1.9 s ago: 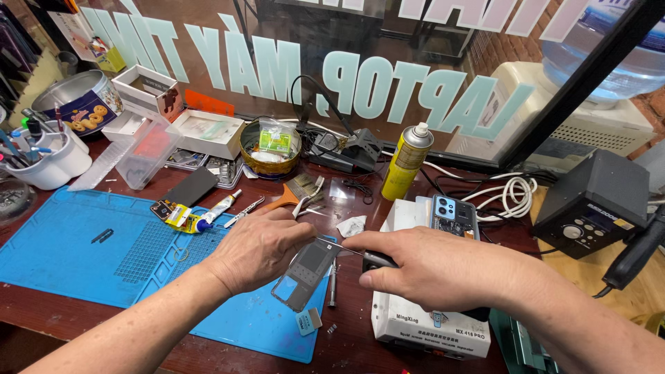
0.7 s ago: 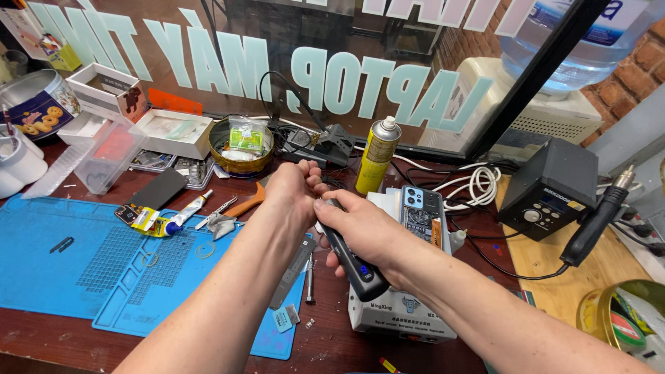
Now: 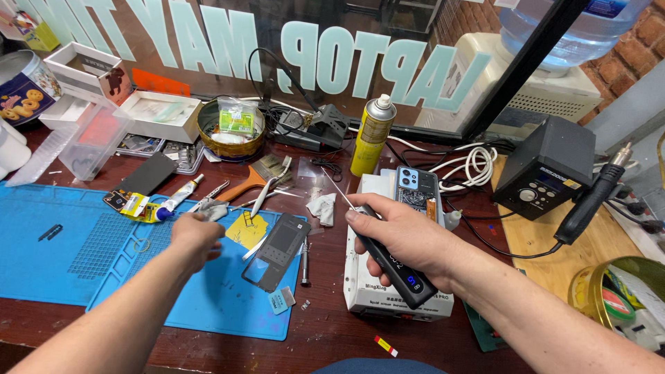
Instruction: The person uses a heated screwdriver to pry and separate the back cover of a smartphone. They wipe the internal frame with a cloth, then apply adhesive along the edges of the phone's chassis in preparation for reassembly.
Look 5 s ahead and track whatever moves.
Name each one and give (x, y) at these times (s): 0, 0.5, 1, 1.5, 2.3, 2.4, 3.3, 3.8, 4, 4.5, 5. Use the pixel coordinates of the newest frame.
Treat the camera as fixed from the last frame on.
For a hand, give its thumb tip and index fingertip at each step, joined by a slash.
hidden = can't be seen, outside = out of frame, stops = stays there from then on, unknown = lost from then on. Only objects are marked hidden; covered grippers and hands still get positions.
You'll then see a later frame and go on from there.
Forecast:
black electric glue remover tool with metal rod: (391, 260) (407, 267) (399, 265) (414, 243) (426, 252) (426, 252) (420, 263) (422, 271) (420, 275) (414, 284) (420, 284)
phone back cover, blue outside and black inside: (276, 251) (288, 243) (250, 140) (280, 127) (303, 126) (304, 126) (292, 106) (308, 115) (309, 116) (314, 119) (312, 112)
left hand: (221, 232)/(214, 222) (282, 269)/(259, 249) (257, 142)/(275, 141) (282, 135)/(305, 139) (298, 137)/(320, 145) (298, 136)/(320, 143) (306, 117)/(324, 110) (320, 124)/(333, 114) (321, 121)/(333, 112) (324, 124)/(343, 117) (325, 122)/(334, 118)
right hand: (346, 215)/(347, 201) (364, 220)/(361, 211) (355, 232)/(336, 190) (379, 235)/(349, 188) (382, 244)/(350, 200) (381, 245)/(348, 201) (376, 231)/(360, 183) (380, 236)/(360, 189) (378, 239)/(358, 192) (378, 250)/(354, 198) (380, 242)/(364, 198)

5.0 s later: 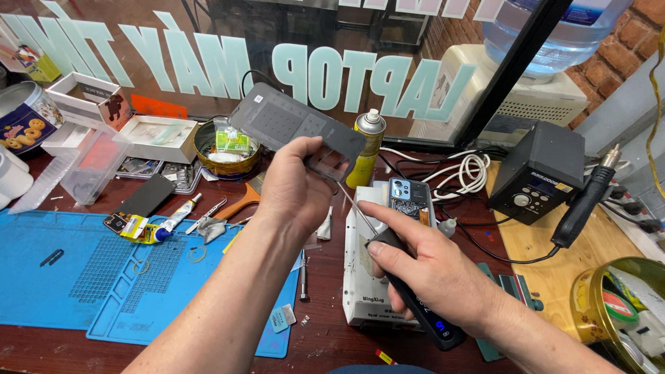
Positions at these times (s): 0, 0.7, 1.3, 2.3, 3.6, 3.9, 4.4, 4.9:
black electric glue remover tool with metal rod: (414, 289) (424, 262) (423, 268) (327, 222) (380, 194) (380, 194) (422, 243) (423, 258)
phone back cover, blue outside and black inside: (296, 129) (308, 150) (311, 154) (197, 208) (294, 196) (282, 217) (255, 212) (251, 215)
left hand: (315, 136)/(324, 132) (333, 152)/(345, 152) (335, 157)/(345, 156) (207, 211)/(219, 206) (261, 190)/(288, 188) (274, 135)/(319, 178) (273, 178)/(308, 167) (273, 177)/(309, 170)
right hand: (372, 249)/(356, 208) (392, 224)/(388, 192) (389, 225)/(377, 190) (304, 217)/(302, 183) (345, 178)/(346, 147) (341, 189)/(329, 155) (385, 218)/(362, 182) (380, 236)/(357, 202)

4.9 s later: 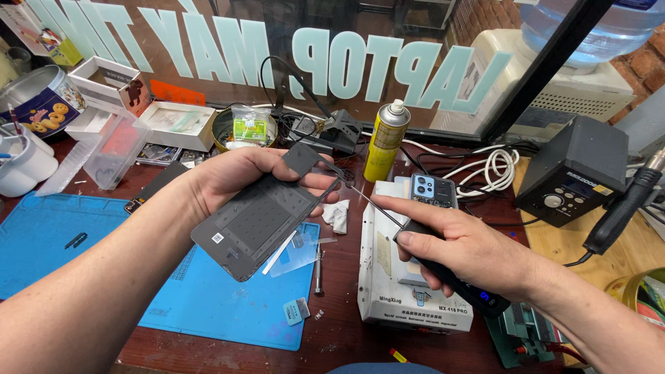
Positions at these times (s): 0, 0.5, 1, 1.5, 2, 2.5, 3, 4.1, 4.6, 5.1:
black electric glue remover tool with metal rod: (449, 268) (447, 271) (444, 279) (446, 283) (451, 288) (450, 286) (447, 288) (439, 298) (440, 300) (408, 266)
phone back cover, blue outside and black inside: (266, 212) (269, 212) (282, 211) (285, 208) (288, 206) (296, 195) (298, 188) (310, 176) (303, 169) (337, 179)
left hand: (290, 174)/(327, 166) (292, 176)/(325, 167) (302, 173)/(331, 165) (305, 172)/(331, 168) (308, 171)/(338, 166) (314, 161)/(341, 157) (316, 157)/(343, 152) (313, 141)/(330, 133) (306, 144)/(326, 129) (334, 130)/(365, 153)
right hand: (402, 241)/(378, 203) (396, 245)/(369, 207) (391, 254)/(358, 209) (393, 258)/(361, 213) (401, 266)/(363, 217) (399, 263)/(366, 215) (395, 264)/(362, 216) (392, 275)/(359, 227) (396, 281)/(362, 233) (376, 212)/(346, 193)

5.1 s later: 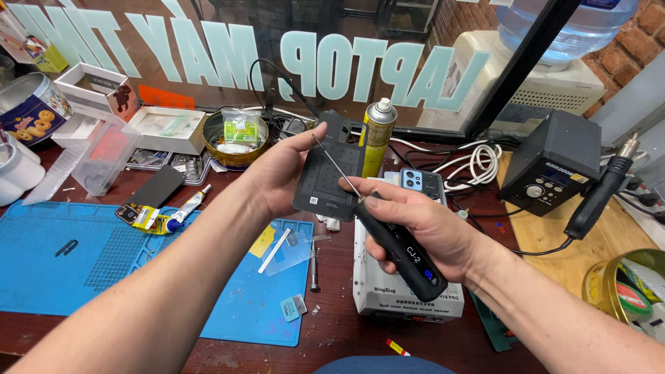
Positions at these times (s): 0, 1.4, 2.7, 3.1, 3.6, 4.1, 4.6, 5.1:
black electric glue remover tool with metal rod: (400, 249) (431, 274) (434, 275) (434, 272) (432, 274) (425, 275) (410, 283) (415, 264)
phone back cover, blue outside and black inside: (330, 170) (304, 160) (295, 152) (293, 152) (290, 146) (290, 156) (283, 163) (275, 188)
left hand: (325, 124)/(356, 146) (305, 170)/(334, 174) (313, 163)/(329, 156) (310, 160)/(319, 152) (317, 164)/(320, 148) (315, 170)/(326, 160) (308, 173)/(320, 160) (288, 194)/(293, 191)
right hand: (369, 199)/(340, 184) (386, 259)/(352, 215) (388, 243)/(367, 205) (389, 242)/(366, 203) (387, 245)/(364, 206) (383, 248)/(358, 207) (364, 258)/(344, 218) (376, 225)/(365, 197)

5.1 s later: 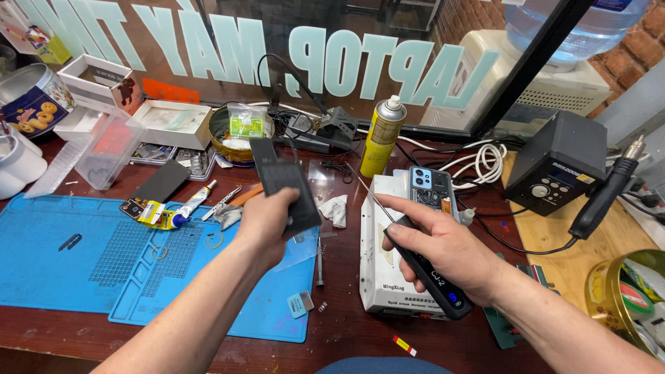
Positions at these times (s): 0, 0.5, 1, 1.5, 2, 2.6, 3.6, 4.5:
black electric glue remover tool with metal rod: (427, 267) (390, 273) (342, 263) (340, 265) (360, 257) (421, 277) (304, 267) (277, 275)
phone back cover, blue outside and black inside: (285, 187) (281, 246) hidden hidden hidden (271, 259) stops
left hand: (296, 193)/(301, 190) (278, 241)/(265, 237) (311, 182)/(318, 180) (326, 177)/(336, 182) (332, 166)/(338, 170) (371, 174)/(381, 180) (303, 170)/(310, 173) (295, 173)/(303, 178)
right hand: (390, 227)/(376, 198) (351, 240)/(342, 223) (319, 211)/(311, 216) (332, 215)/(321, 214) (346, 203)/(332, 206) (405, 225)/(387, 223) (299, 202)/(289, 227) (275, 208)/(268, 233)

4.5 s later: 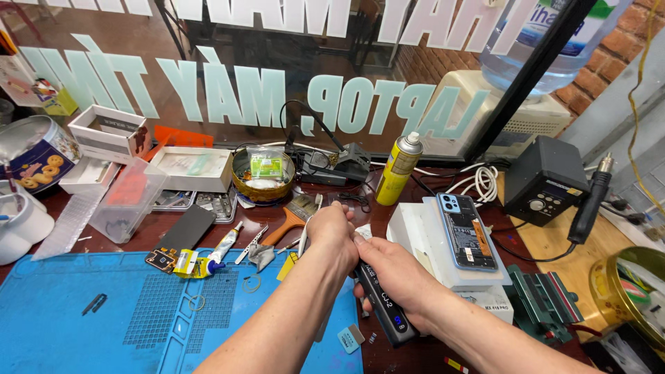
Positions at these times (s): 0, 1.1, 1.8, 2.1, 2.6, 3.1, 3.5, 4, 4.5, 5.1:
black electric glue remover tool with metal rod: (380, 297) (415, 288) (404, 306) (395, 300) (390, 265) (224, 298) stops
phone back cover, blue outside and black inside: (324, 288) (324, 288) (324, 288) (324, 288) (324, 288) (324, 288) (324, 288) (333, 288) (369, 259) (491, 228)
left hand: (339, 202)/(348, 206) (335, 188)/(347, 190) (233, 284)/(227, 289) (260, 272)/(252, 273) (393, 265)/(390, 247) (231, 301)/(219, 283) (290, 290)/(277, 277) (333, 314)/(313, 284) (363, 262)/(366, 260) (470, 224)/(485, 240)
right hand: (358, 236)/(350, 260) (367, 230)/(366, 249) (386, 270)/(383, 256) (383, 261)/(386, 247) (415, 212)/(396, 210) (399, 271)/(386, 267) (400, 278)/(387, 275) (457, 285)/(439, 282) (520, 253)/(506, 249) (522, 204)/(505, 199)

